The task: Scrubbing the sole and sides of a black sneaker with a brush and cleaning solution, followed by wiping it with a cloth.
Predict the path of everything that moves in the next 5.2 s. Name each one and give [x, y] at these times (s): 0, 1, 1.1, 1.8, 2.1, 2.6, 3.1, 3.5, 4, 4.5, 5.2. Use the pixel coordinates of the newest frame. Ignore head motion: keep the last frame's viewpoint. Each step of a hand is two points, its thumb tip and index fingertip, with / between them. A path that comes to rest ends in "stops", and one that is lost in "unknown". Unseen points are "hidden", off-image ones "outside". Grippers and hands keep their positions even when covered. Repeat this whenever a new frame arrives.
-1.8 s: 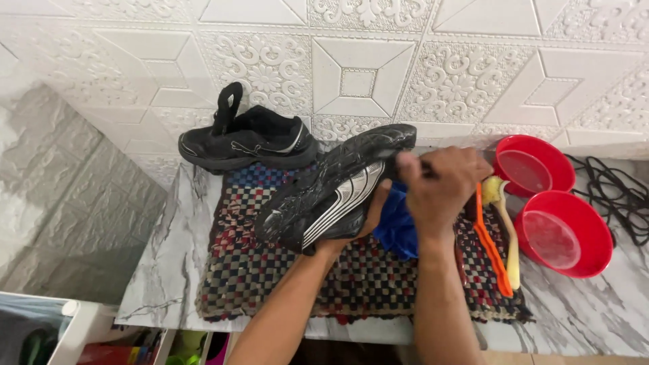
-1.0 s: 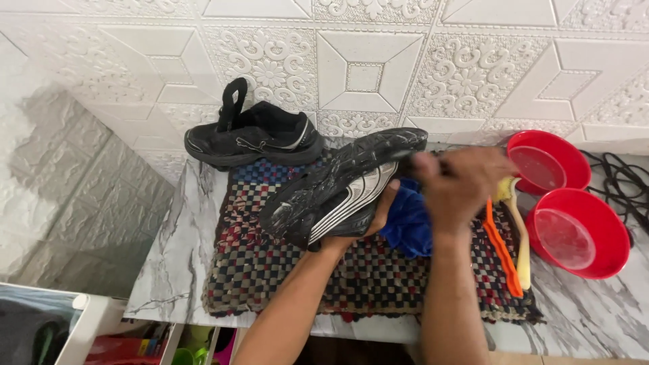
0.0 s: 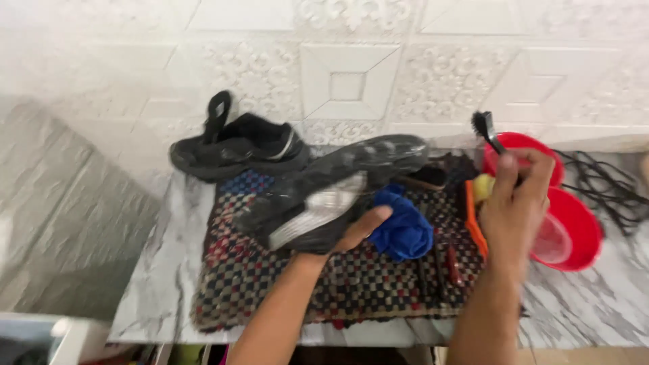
black sneaker with silver stripes: [327, 193] [328, 182] [331, 184] [326, 190] [319, 194] [309, 189] [312, 189] [311, 186] [313, 185] stops
small black scrubbing brush: [494, 142] [582, 236] [573, 206] [425, 141] [409, 167] [404, 154] [408, 156] [401, 167] stops
left hand: [387, 211]/[372, 155] [348, 213]/[344, 178] [362, 190]/[352, 177] [368, 175]/[362, 147] [356, 174]/[354, 150] [347, 169]/[340, 143] [342, 174]/[337, 149] [341, 190]/[337, 172] [339, 179]/[337, 165] [334, 171]/[336, 162] [323, 160]/[327, 156]
right hand: [512, 159]/[511, 160] [605, 255]/[602, 241] [585, 223]/[585, 222] [425, 139]/[435, 152] [414, 149]/[427, 158] [408, 147]/[420, 158] [411, 150]/[424, 158] [406, 160]/[413, 166] [417, 156]/[419, 165] [410, 159]/[414, 166] [411, 157]/[410, 174]

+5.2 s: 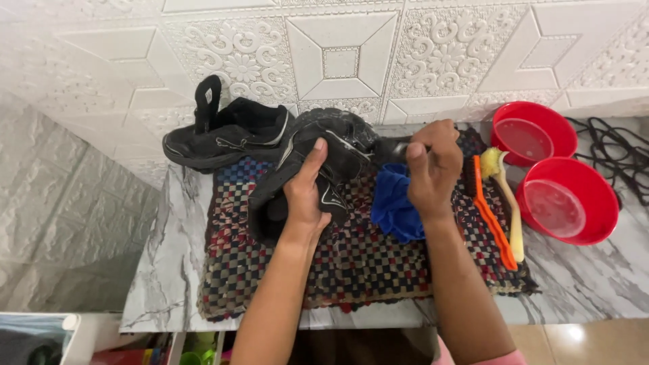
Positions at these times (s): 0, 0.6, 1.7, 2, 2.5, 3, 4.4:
black sneaker with silver stripes: [309, 167] [308, 163] [296, 165] [310, 168] [303, 190] [303, 193] [300, 156]
small black scrubbing brush: [400, 150] [387, 150] [372, 156] [417, 128] [397, 152] [395, 155] [541, 141]
left hand: [320, 146]/[325, 141] [305, 143]/[313, 137] [273, 141]/[290, 123] [307, 176]/[327, 153] [333, 190]/[346, 170] [328, 183]/[335, 169] [325, 202]/[309, 164]
right hand: [413, 137]/[413, 156] [398, 142]/[396, 159] [380, 154]/[390, 159] [437, 129]/[424, 140] [380, 143]/[413, 146] [382, 148]/[414, 148] [573, 149]/[563, 144]

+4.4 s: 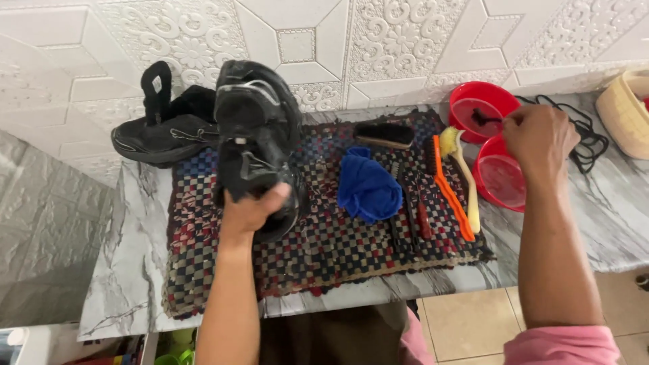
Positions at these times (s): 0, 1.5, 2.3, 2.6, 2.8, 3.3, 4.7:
black sneaker with silver stripes: [258, 142] [325, 135] [319, 136] [317, 140] [313, 140] [305, 136] [299, 134]
small black scrubbing brush: [492, 120] [377, 91] [372, 123] [367, 147] [365, 154] [357, 142] hidden
left hand: [286, 187]/[268, 150] [331, 169]/[332, 129] [322, 179]/[318, 167] [315, 176]/[326, 145] [313, 174]/[316, 161] [306, 177]/[293, 168] [296, 169]/[302, 141]
right hand: [519, 125]/[511, 121] [378, 88]/[414, 60] [385, 114]/[425, 76] [367, 151]/[398, 134] [376, 157]/[415, 151] [359, 155]/[388, 148] [334, 187]/[357, 176]

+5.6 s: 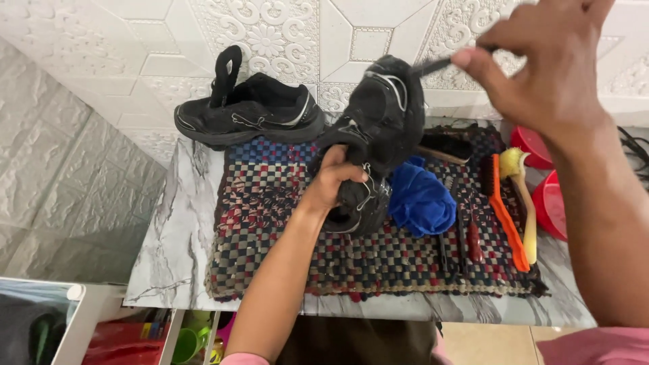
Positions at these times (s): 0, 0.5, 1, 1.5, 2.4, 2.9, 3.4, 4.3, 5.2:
black sneaker with silver stripes: [375, 137] [356, 134] [354, 133] [354, 158] [354, 130] [340, 131] [326, 100] [341, 124] [360, 148]
small black scrubbing brush: [441, 64] [494, 186] hidden hidden [476, 220] stops
blue cloth: [421, 200] [421, 200] [419, 195] [373, 156] [375, 208] [469, 91] [335, 145] [369, 98] [364, 84]
left hand: [365, 171]/[375, 155] [346, 162]/[353, 147] [346, 176]/[357, 142] [362, 178]/[364, 174] [344, 166]/[344, 168] [335, 163]/[331, 170] [318, 158]/[322, 151] [356, 164]/[347, 171] [404, 181]/[405, 183]
right hand: [453, 65]/[476, 63] [499, 206]/[507, 189] [439, 181]/[446, 176] [359, 51]/[357, 46] [385, 237]/[370, 201] [462, 116]/[470, 89] [359, 185]/[345, 153] [356, 118]/[359, 110] [365, 94]/[371, 74]

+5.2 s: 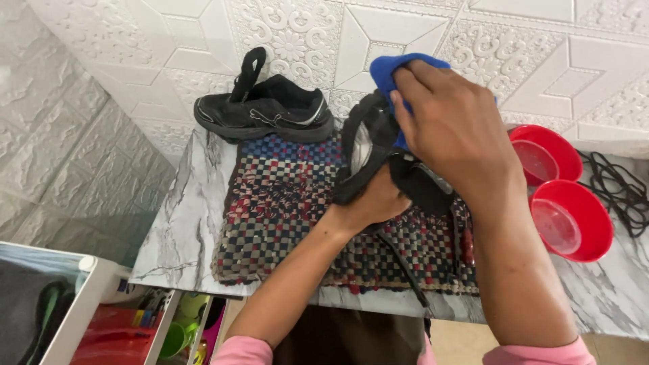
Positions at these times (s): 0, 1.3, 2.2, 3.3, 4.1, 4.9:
black sneaker with silver stripes: [375, 147] [321, 92] [366, 122] [357, 138] [360, 183] [362, 125]
blue cloth: [401, 79] [410, 128] [421, 36] [391, 86] [366, 100] [461, 104]
left hand: [413, 179]/[414, 182] [356, 113]/[346, 81] [375, 136]/[364, 164] [381, 144]/[396, 146] [311, 131]/[378, 133] [374, 123]/[378, 164]
right hand: [392, 93]/[397, 77] [416, 121]/[423, 119] [411, 11]/[417, 3] [392, 123]/[389, 98] [370, 107]/[371, 87] [520, 104]/[497, 81]

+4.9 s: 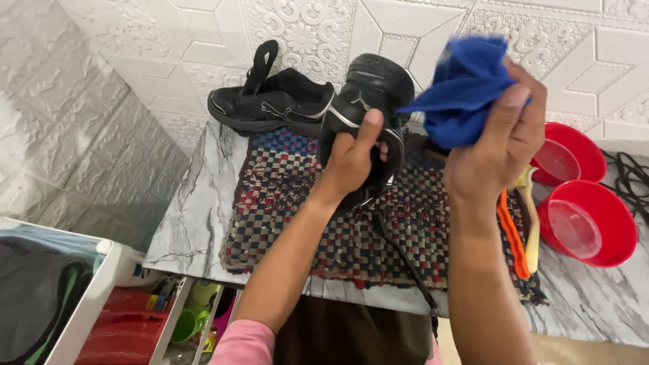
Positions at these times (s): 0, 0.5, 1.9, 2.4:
black sneaker with silver stripes: [367, 117] [377, 129] [344, 128] [329, 99]
blue cloth: [464, 93] [405, 95] [419, 102] [433, 104]
left hand: [378, 114]/[382, 156] [413, 135]/[424, 112] [402, 147]/[408, 148] [370, 146]/[368, 152]
right hand: [525, 92]/[502, 69] [417, 62]/[425, 66] [444, 63]/[438, 76] [473, 52]/[462, 65]

